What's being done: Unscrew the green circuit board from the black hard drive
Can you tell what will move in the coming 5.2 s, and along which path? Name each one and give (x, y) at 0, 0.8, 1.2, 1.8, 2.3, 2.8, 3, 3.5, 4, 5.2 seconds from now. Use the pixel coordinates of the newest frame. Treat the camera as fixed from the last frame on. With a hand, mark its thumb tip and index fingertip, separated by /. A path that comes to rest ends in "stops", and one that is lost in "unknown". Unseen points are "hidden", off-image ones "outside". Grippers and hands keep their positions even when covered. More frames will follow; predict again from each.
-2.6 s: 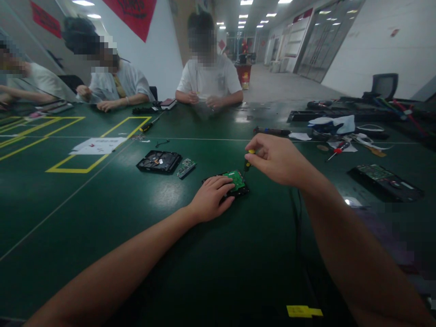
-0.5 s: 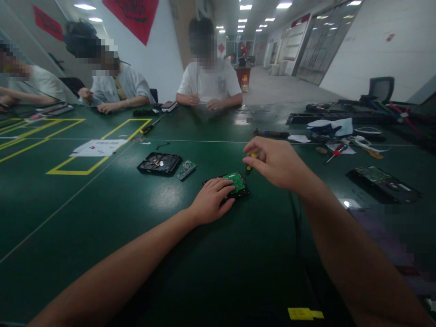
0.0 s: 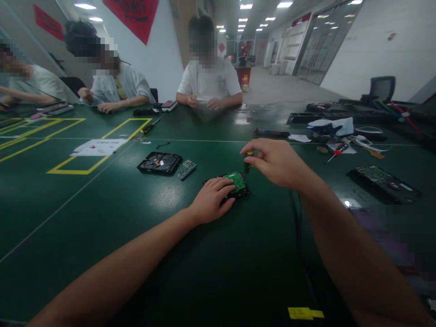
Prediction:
left hand: (233, 199)/(237, 188) (233, 199)/(237, 188) (233, 199)/(238, 188) (233, 199)/(237, 188) (233, 200)/(237, 188) (233, 199)/(238, 188) (233, 199)/(238, 188) (232, 200)/(237, 188) (222, 184)/(228, 181) (235, 201)/(231, 179)

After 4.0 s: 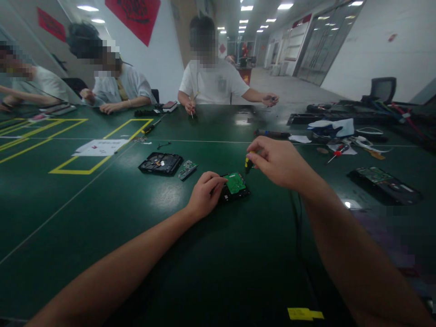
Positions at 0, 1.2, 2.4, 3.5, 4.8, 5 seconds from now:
left hand: (223, 185)/(228, 182) (236, 202)/(232, 180) stops

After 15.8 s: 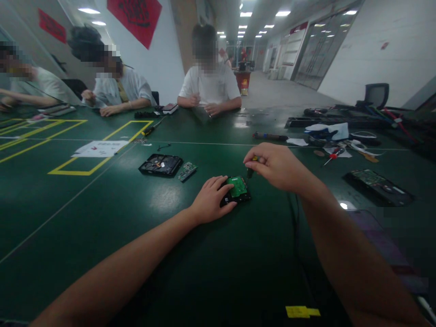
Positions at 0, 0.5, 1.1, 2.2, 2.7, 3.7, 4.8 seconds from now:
yellow and black screwdriver: (251, 171) (247, 165) (252, 172) (261, 183) (278, 175) (273, 176) (271, 176)
black hard drive with green circuit board: (234, 191) (233, 191) (235, 197) (236, 206) (234, 201) (230, 193) (230, 192)
left hand: (234, 204)/(235, 186) (235, 204)/(234, 186) (234, 215)/(236, 193) (235, 225)/(238, 201) (232, 220)/(236, 196) (239, 208)/(244, 190) (239, 207)/(245, 192)
right hand: (249, 163)/(245, 165) (244, 160)/(243, 155) (249, 178)/(255, 159) (255, 189)/(266, 169) (267, 182)/(288, 162) (261, 179)/(282, 165) (260, 180)/(279, 166)

